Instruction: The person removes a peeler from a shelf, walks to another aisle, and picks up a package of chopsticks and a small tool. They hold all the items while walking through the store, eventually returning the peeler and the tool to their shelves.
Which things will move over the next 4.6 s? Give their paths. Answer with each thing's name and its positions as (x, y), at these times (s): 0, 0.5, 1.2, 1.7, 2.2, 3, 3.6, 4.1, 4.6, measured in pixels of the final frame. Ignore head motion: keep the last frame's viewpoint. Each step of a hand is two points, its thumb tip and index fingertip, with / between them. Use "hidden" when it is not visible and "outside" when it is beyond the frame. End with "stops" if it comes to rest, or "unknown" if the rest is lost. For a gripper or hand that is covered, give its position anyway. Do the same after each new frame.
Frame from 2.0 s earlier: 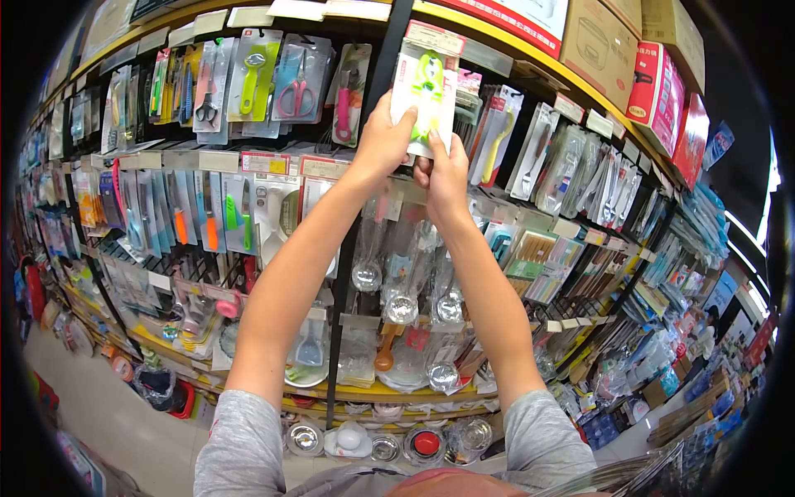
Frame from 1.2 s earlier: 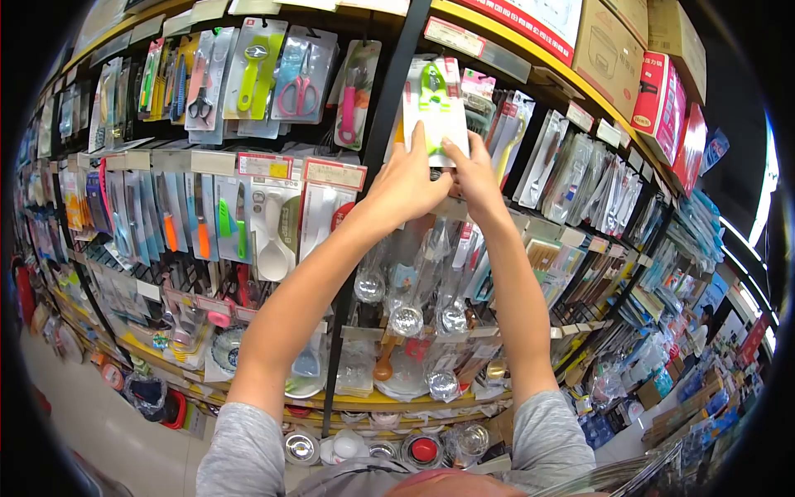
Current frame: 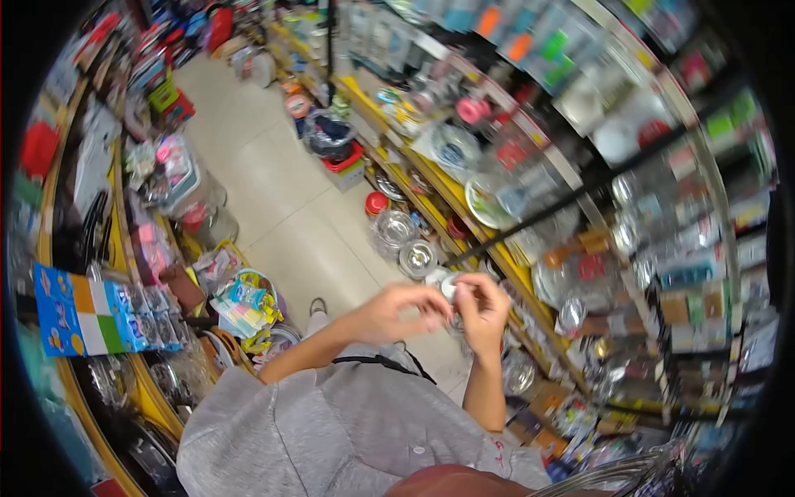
pale green peeler on white card: hidden hidden hidden (147, 148) (147, 148) (151, 154) (158, 132) (193, 62) (293, 90)
green pack of bamboo chopsticks: hidden (141, 159) (141, 159) (141, 159) (141, 158) (140, 160) (137, 149) (176, 67) (271, 76)
bright green and red packet: hidden hidden hidden hidden hidden hidden hidden (179, 58) (275, 73)
left hand: (436, 322)/(446, 316) (178, 207)/(183, 206) (155, 138)/(154, 138) (141, 143)/(140, 147) (138, 162)/(129, 169) (141, 157)/(134, 166) (139, 144)/(138, 149) (174, 55)/(183, 61) (257, 71)/(275, 75)
right hand: (460, 285)/(457, 283) (212, 235)/(210, 232) (172, 107)/(171, 108) (172, 111)/(172, 113) (150, 144)/(155, 144) (149, 152)/(151, 154) (154, 126)/(155, 128) (185, 59)/(197, 51) (261, 88)/(292, 85)

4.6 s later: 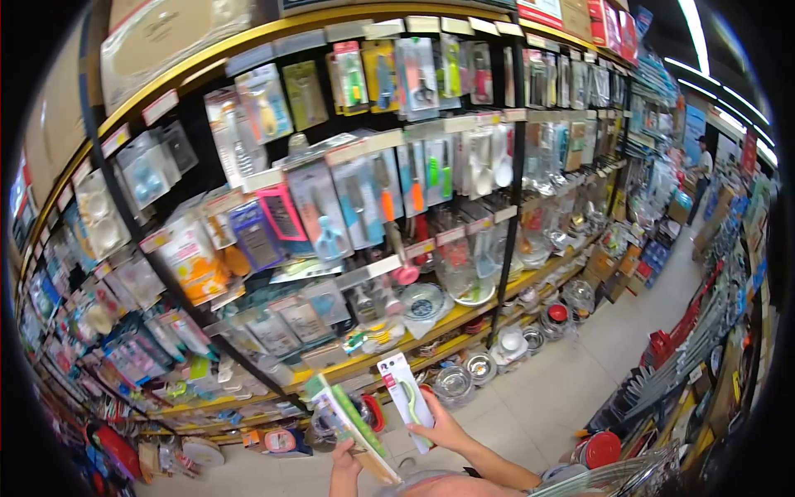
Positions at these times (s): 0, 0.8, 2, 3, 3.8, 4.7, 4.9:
pale green peeler on white card: (407, 400) (445, 298) (573, 207) (565, 174) (568, 86) (552, 85) (552, 85)
green pack of bamboo chopsticks: (352, 430) (432, 329) (546, 273) (539, 303) (545, 295) (549, 285) (554, 278)
bright green and red packet: (359, 421) (436, 297) (566, 246) (558, 273) (562, 265) (573, 247) (575, 244)
left hand: (347, 441)/(358, 424) (429, 329)/(438, 322) (563, 268)/(547, 262) (554, 299)/(538, 294) (559, 291)/(543, 286) (560, 278)/(544, 277) (566, 273)/(552, 271)
right hand: (406, 430)/(413, 396) (457, 314)/(460, 303) (595, 234)/(588, 234) (595, 194)/(587, 192) (588, 104)/(583, 104) (584, 122)/(580, 119) (580, 223)/(572, 227)

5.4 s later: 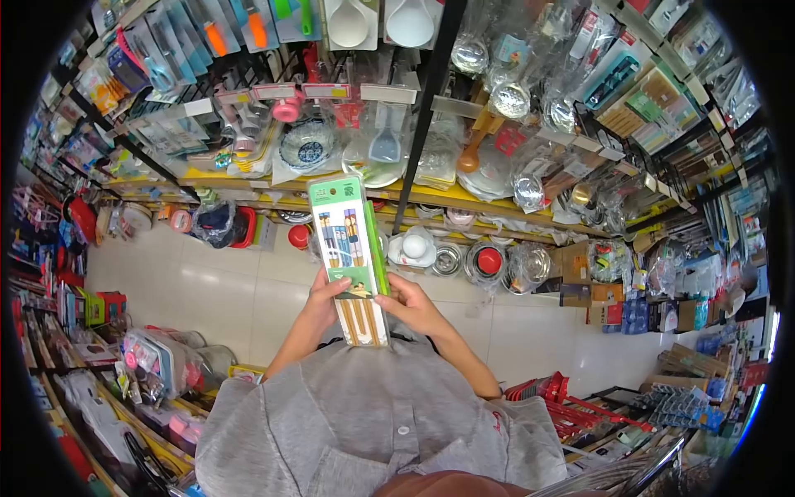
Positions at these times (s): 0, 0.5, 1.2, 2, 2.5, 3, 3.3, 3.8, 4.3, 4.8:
green pack of bamboo chopsticks: (349, 261) (335, 274) (275, 292) (220, 223) (248, 189) (280, 186) (337, 218) (540, 296) (645, 245) (687, 214)
bright green and red packet: (376, 251) (458, 234) (354, 247) (319, 149) (319, 149) hidden hidden hidden hidden hidden
clear pack of dark chopsticks with cream label: hidden hidden hidden hidden (238, 226) (245, 232) (301, 278) (441, 326) (576, 262) (612, 235)
left hand: (347, 280)/(355, 254) (333, 296)/(350, 263) (271, 305)/(283, 281) (224, 235)/(237, 226) (238, 200)/(250, 195) (239, 213)/(255, 209) (296, 257)/(309, 254) (444, 334)/(450, 327) (575, 271)/(577, 269) (615, 243)/(613, 241)
right hand: (378, 299)/(371, 278) (452, 268)/(457, 240) (363, 251)/(366, 255) (358, 183)/(360, 185) (265, 228)/(271, 219) (274, 242)/(282, 220) (332, 278)/(342, 249) (513, 345)/(524, 306) (628, 275)/(630, 261) (690, 225)/(693, 220)

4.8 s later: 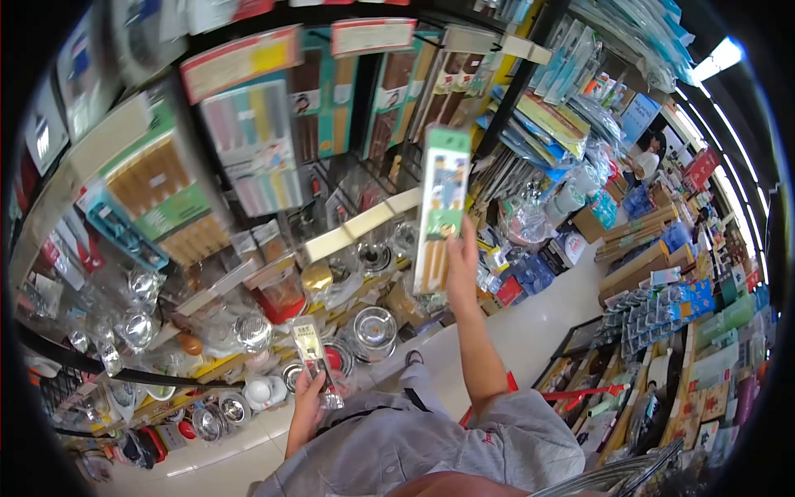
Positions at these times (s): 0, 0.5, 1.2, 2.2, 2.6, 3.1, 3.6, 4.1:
green pack of bamboo chopsticks: (441, 214) (510, 117) (486, 110) (481, 93) stops
clear pack of dark chopsticks with cream label: (317, 362) (425, 303) (457, 289) (420, 352) (357, 451) outside (178, 484) (131, 467)
left hand: (323, 372)/(327, 363) (439, 314)/(433, 309) (470, 297)/(463, 294) (435, 356)/(428, 350) (370, 455)/(365, 443) outside (183, 494)/(187, 484) (136, 482)/(137, 476)
right hand: (448, 237)/(458, 215) (532, 129)/(532, 116) (522, 124)/(520, 109) (611, 250)/(610, 269) (536, 453)/(549, 463) outside outside/(214, 496) (146, 464)/(154, 466)

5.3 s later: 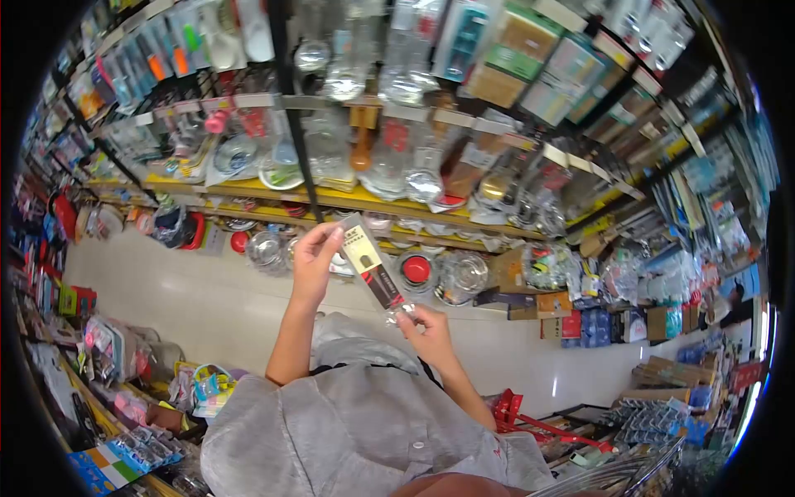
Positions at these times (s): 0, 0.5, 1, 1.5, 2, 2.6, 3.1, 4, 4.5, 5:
clear pack of dark chopsticks with cream label: (371, 268) (483, 255) (514, 216) (521, 214) (590, 231) (627, 229) (613, 215) (609, 199) (616, 200) (624, 206)
left hand: (339, 232)/(345, 225) (470, 211)/(468, 206) (502, 182)/(504, 181) (509, 184)/(506, 183) (598, 209)/(595, 204) (632, 202)/(626, 200) (621, 185)/(615, 186) (630, 165)/(627, 168) (619, 183)/(617, 181) (630, 190)/(628, 178)
right hand: (401, 314)/(403, 319) (492, 300)/(488, 303) (530, 245)/(524, 242) (528, 240)/(523, 246) (587, 254)/(577, 252) (626, 253)/(618, 252) (612, 251)/(606, 241) (617, 234)/(611, 235) stops

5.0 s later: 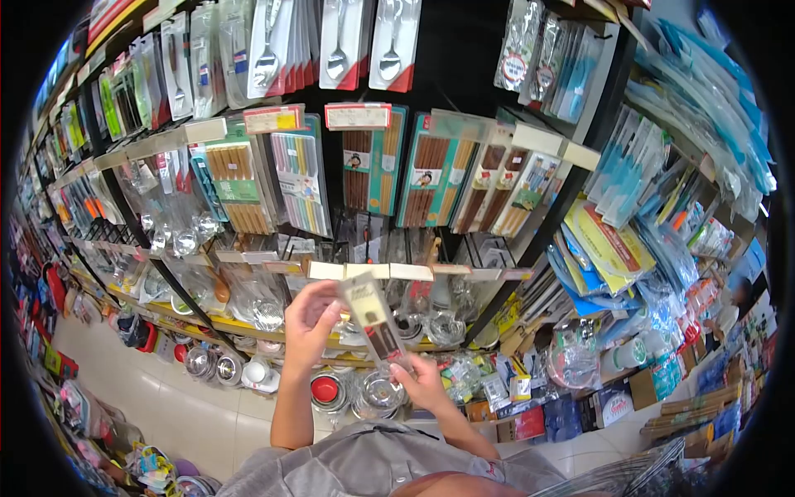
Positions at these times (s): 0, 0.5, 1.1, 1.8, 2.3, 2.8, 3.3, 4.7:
clear pack of dark chopsticks with cream label: (376, 326) (363, 336) (381, 308) (458, 224) (461, 242) (486, 272) (456, 308) hidden
left hand: (340, 306)/(338, 288) (328, 302)/(320, 284) (368, 261)/(359, 237) (427, 287)/(440, 280) (449, 292)/(452, 298) (487, 327)/(485, 326) (462, 359)/(462, 358) (372, 405)/(368, 394)
right hand: (397, 366)/(393, 363) (403, 357)/(396, 358) (389, 360)/(384, 368) (457, 302)/(445, 317) (449, 322)/(438, 324) (494, 347)/(482, 352) (462, 363)/(454, 377) (385, 412)/(381, 407)

